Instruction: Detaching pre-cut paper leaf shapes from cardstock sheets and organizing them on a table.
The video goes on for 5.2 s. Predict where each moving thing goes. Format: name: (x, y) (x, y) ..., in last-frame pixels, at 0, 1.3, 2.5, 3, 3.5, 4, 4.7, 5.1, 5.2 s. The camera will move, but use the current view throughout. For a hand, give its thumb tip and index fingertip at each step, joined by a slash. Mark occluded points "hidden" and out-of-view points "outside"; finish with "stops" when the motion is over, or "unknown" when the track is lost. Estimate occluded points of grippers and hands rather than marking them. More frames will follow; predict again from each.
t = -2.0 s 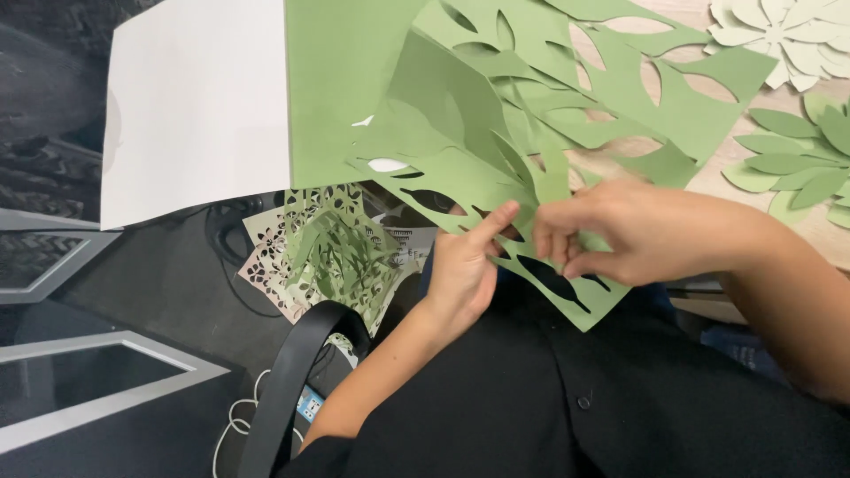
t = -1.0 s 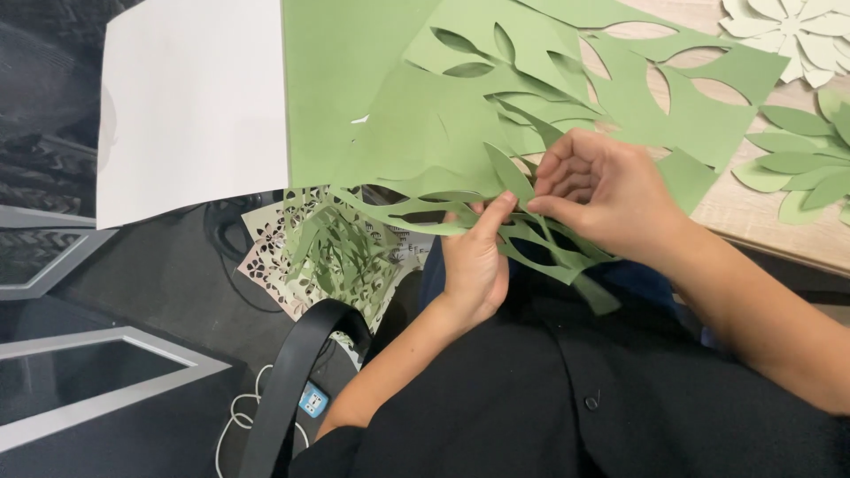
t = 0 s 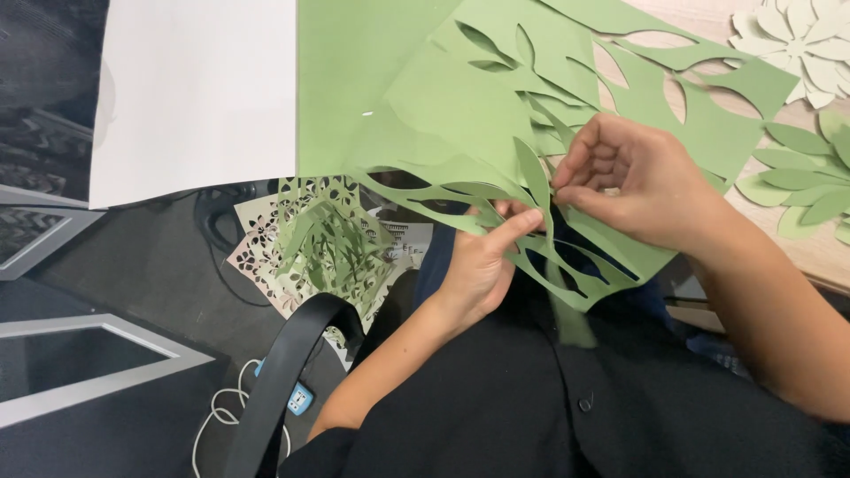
green cardstock sheet with many branch cut-outs: (571, 126) (575, 151) (568, 144) (571, 162) (565, 166) (560, 154) (564, 149) stops
green paper leaf branch: (542, 199) (535, 180) (522, 196) (518, 206) (508, 202) (499, 189) (506, 191) stops
left hand: (537, 216)/(512, 218) (424, 204)/(423, 194) (492, 198)/(466, 170) (490, 208)/(485, 199) (488, 200)/(481, 184) (421, 181)/(426, 175) (414, 163)/(406, 160) (426, 162)/(414, 157) (420, 167)/(415, 158)
right hand: (558, 201)/(564, 176) (536, 178)/(537, 150) (506, 191)/(531, 149) (523, 169)/(544, 125) (453, 122)/(479, 134) (451, 152)/(452, 119) (449, 148)/(448, 124) (450, 148)/(457, 103) (451, 146)/(464, 88)

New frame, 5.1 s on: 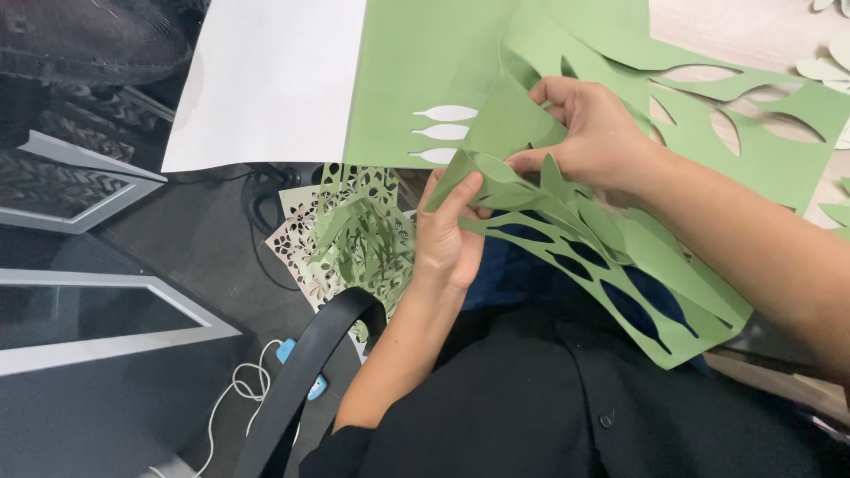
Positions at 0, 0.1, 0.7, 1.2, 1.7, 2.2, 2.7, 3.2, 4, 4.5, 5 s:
green cardstock sheet with many branch cut-outs: (624, 186) (627, 186) (638, 183) (643, 187) (643, 193) (651, 192) (662, 190) (653, 181) (640, 172) (649, 171) (642, 183)
green paper leaf branch: (558, 210) (560, 215) (563, 216) (569, 198) (564, 204) (576, 203) (581, 202) (575, 199) (568, 203) (573, 198) (586, 183)
left hand: (479, 177)/(467, 171) (474, 182)/(470, 173) (473, 176)/(459, 173) (461, 165)/(457, 163) (453, 159)/(448, 166) (462, 160)/(456, 167) (464, 162)/(460, 174) (554, 207)/(526, 178) (537, 191)/(515, 179) (483, 186)/(486, 202) (552, 250)/(547, 221)
right hand: (506, 167)/(518, 124) (507, 165)/(527, 111) (496, 158)/(493, 147) (510, 146)/(517, 144) (544, 196)/(517, 153) (562, 206)/(556, 178) (565, 202)/(567, 182) (568, 206)/(563, 154) (576, 232)/(565, 184) (580, 233)/(564, 206) (601, 208)/(570, 171)

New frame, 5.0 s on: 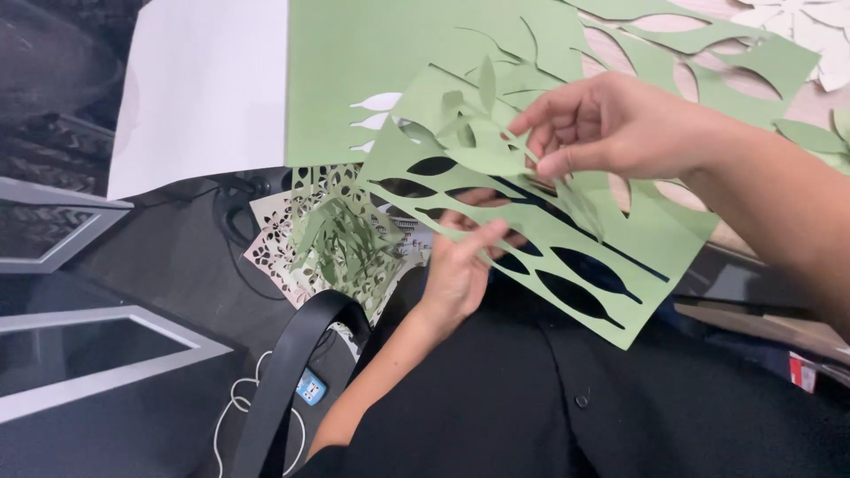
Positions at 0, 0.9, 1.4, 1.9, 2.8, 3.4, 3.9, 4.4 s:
green cardstock sheet with many branch cut-outs: (584, 146) (589, 158) (590, 147) (577, 151) (565, 145) (578, 132) hidden hidden
green paper leaf branch: (525, 153) (533, 185) (536, 191) (546, 197) (587, 206) (718, 184) (834, 164) hidden
left hand: (504, 226)/(499, 197) (508, 258)/(528, 205) (460, 230)/(512, 195) (367, 171)/(385, 201) (432, 92)/(417, 92) (439, 51)/(448, 4) unknown
right hand: (543, 177)/(510, 142) (600, 117)/(594, 67) (584, 222)/(596, 208) (584, 234)/(600, 222) (640, 238)/(653, 250) unknown

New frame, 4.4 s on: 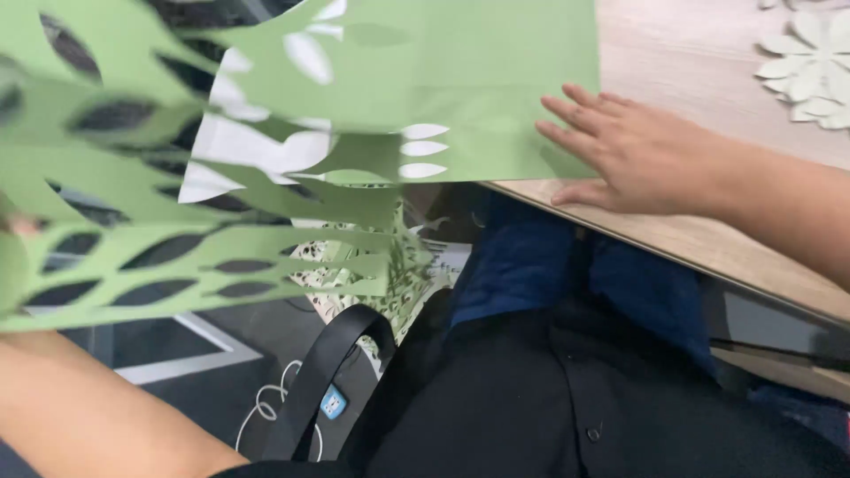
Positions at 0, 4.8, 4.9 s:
folded white paper: (246, 153) (197, 295) (210, 323)
green cardstock sheet with a few leaf holes: (465, 73) (525, 58) (505, 102)
right hand: (550, 204)/(538, 123) (555, 74)/(565, 26) (625, 251)/(552, 141)

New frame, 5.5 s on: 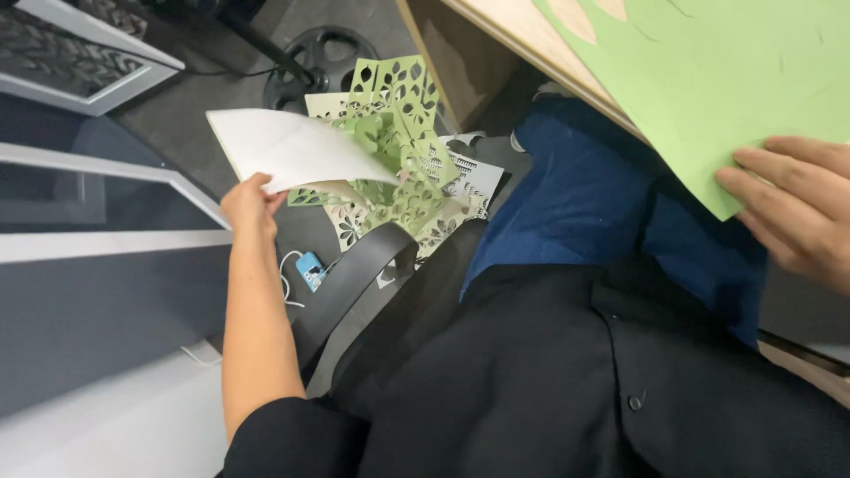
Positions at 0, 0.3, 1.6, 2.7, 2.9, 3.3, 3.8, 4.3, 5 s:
folded white paper: (292, 149) (310, 145) (391, 171) stops
green cardstock sheet with a few leaf holes: (730, 73) (757, 46) (778, 34) (829, 31) (839, 26) (840, 17) (830, 21) (840, 23) (796, 25)
small bunch of green paper leaves: hidden hidden hidden hidden hidden outside (827, 261) outside outside
left hand: (270, 175)/(264, 185) (273, 170)/(260, 161) (751, 247)/(754, 199) (800, 295)/(807, 234) (805, 300)/(812, 246) (784, 305)/(792, 243) (771, 265)/(788, 233) (780, 283)/(785, 238) (709, 202)/(736, 208)
right hand: (740, 207)/(718, 174) (748, 244)/(711, 190) (834, 226)/(846, 205) (820, 241)/(829, 258) (825, 237)/(832, 249) outside (807, 244)/(803, 241) outside/(846, 233) (790, 231)/(800, 203)

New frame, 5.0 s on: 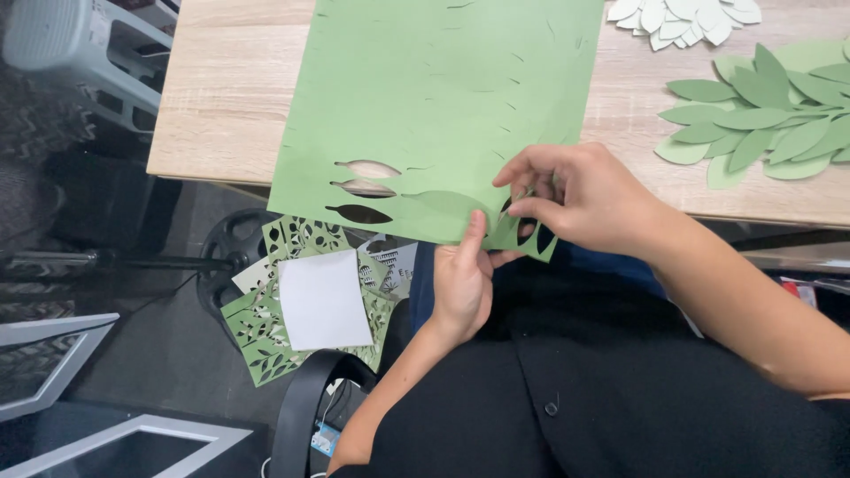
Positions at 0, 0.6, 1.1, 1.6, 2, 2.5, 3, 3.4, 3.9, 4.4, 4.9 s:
green cardstock sheet with a few leaf holes: (438, 100) (439, 98) (429, 95) (440, 101) (405, 82) (412, 89) (395, 47) (393, 91) (393, 77) (391, 78) (401, 82)
small bunch of green paper leaves: (518, 206) (522, 216) outside outside outside outside hidden hidden hidden hidden hidden
single green paper leaf: hidden hidden hidden hidden hidden hidden hidden (370, 177) (381, 182) (387, 183) hidden
left hand: (480, 214)/(502, 207) (536, 252)/(516, 221) (511, 245)/(488, 208) (460, 202)/(429, 167) (438, 173)/(412, 139) (444, 192)/(420, 158) (319, 226)/(359, 141) (374, 196)/(366, 183) (375, 196)/(375, 188) (371, 203)/(384, 192) (363, 202)/(393, 197)
right hand: (513, 212)/(502, 193) (512, 203)/(507, 203) outside unknown

